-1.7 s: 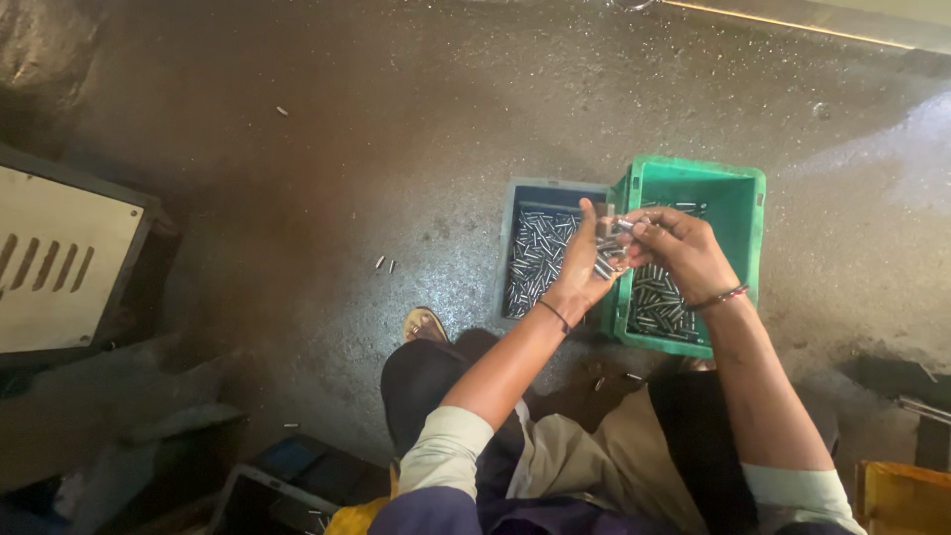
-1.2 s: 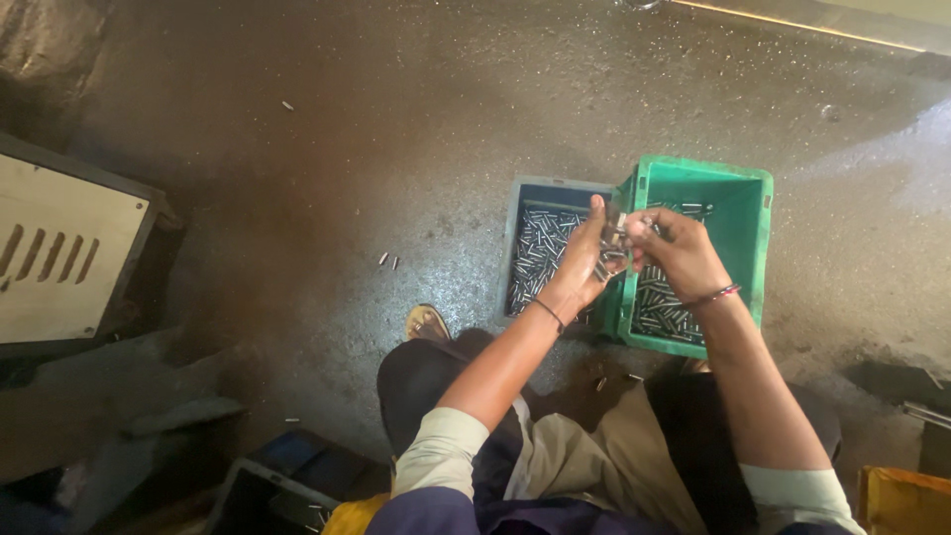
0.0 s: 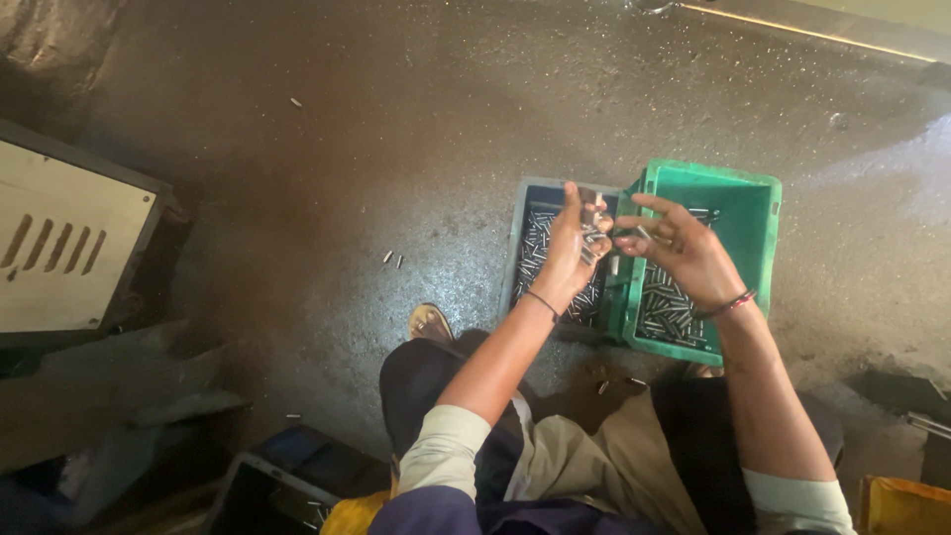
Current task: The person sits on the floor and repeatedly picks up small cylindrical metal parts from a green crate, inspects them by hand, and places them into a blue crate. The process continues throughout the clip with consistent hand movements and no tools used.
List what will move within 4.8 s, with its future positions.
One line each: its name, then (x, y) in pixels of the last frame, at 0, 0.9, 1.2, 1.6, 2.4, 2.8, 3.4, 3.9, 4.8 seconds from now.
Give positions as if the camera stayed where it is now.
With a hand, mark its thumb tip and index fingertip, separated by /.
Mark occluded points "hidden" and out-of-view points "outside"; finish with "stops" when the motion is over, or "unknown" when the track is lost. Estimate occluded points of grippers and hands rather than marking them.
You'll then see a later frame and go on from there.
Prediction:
handful of small metal pins: (591, 241) (590, 234) (593, 230) (600, 240) (599, 230) (592, 229) (613, 247) (612, 249) (598, 223)
left hand: (566, 187)/(595, 206) (556, 190)/(590, 201) (569, 197)/(592, 209) (569, 198)/(602, 208) (568, 194)/(607, 208) (567, 197)/(601, 209) (582, 196)/(616, 218) (588, 193)/(627, 213) (562, 197)/(603, 214)
right hand: (636, 241)/(635, 204) (630, 243)/(625, 225) (595, 263)/(606, 239) (626, 239)/(615, 222) (612, 245)/(616, 238) (601, 259)/(602, 244) (638, 221)/(623, 219) (622, 229)/(618, 220) (603, 250)/(601, 238)

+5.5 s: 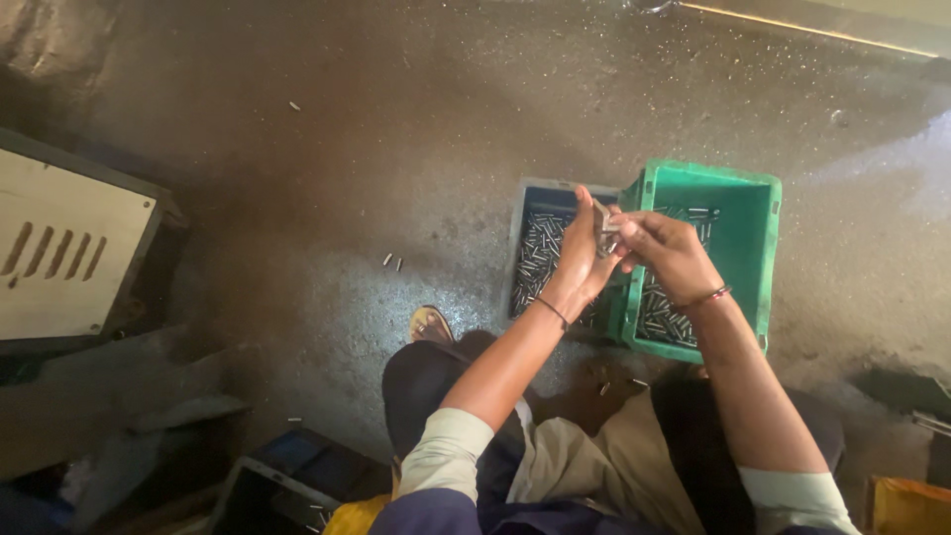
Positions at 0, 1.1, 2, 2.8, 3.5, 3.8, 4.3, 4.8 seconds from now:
handful of small metal pins: (608, 241) (600, 227) (609, 242) (600, 216) (614, 233) (610, 224) (607, 229) (612, 233)
left hand: (575, 195)/(613, 214) (580, 200)/(610, 210) (584, 199)/(610, 221) (567, 195)/(601, 208) (595, 196)/(628, 215) (577, 194)/(609, 207) (581, 195)/(611, 215) (591, 198)/(624, 215)
right hand: (624, 226)/(610, 223) (596, 250)/(605, 230) (623, 227)/(616, 217) (607, 244)/(612, 237) (641, 216)/(626, 219) (639, 216)/(636, 223) (630, 221)/(620, 214) (636, 212)/(625, 216)

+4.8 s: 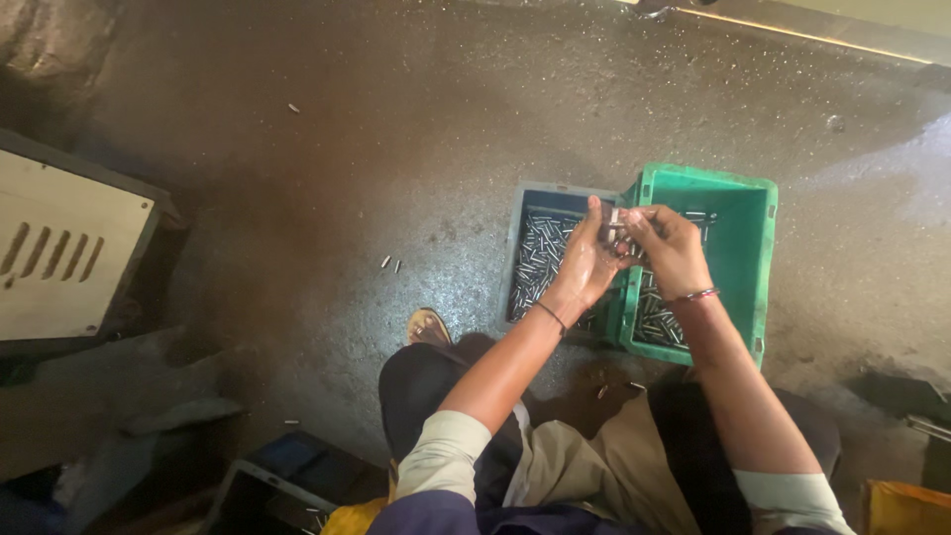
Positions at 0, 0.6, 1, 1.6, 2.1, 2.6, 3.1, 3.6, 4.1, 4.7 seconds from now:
handful of small metal pins: (612, 236) (600, 223) (598, 222) (615, 236) (606, 224) (609, 234) (612, 234) (569, 207) (602, 226) (612, 233)
small bunch of steel pins: (635, 250) (638, 243) (641, 243) (646, 255) (637, 239) (638, 254) (636, 256) (603, 257) hidden hidden
left hand: (591, 202)/(624, 219) (562, 195)/(604, 202) (561, 193)/(604, 205) (586, 202)/(621, 214) (572, 196)/(614, 207) (586, 201)/(625, 212) (589, 202)/(625, 214) (532, 182)/(562, 188) (567, 198)/(602, 205) (586, 202)/(627, 211)
right hand: (635, 216)/(624, 220) (615, 241)/(622, 229) (620, 234)/(620, 222) (643, 214)/(625, 219) (610, 244)/(625, 218) (628, 223)/(628, 217) (634, 220)/(625, 219) (617, 245)/(610, 239) (624, 229)/(623, 213) (629, 220)/(621, 211)

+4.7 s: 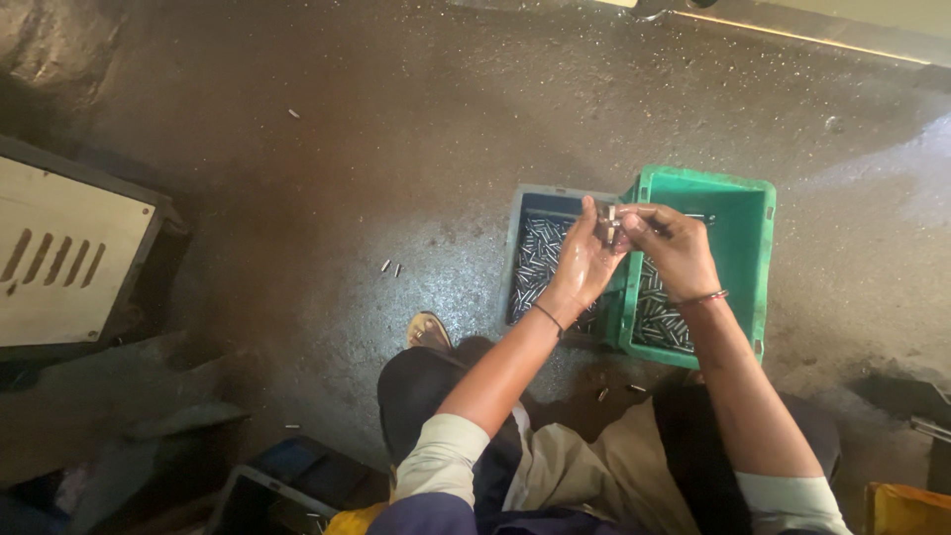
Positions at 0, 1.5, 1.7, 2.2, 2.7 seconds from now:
right hand: (627, 220)/(619, 211) (614, 254)/(629, 235) (629, 229)/(625, 216) (629, 225)/(618, 217) (612, 241)/(632, 221)

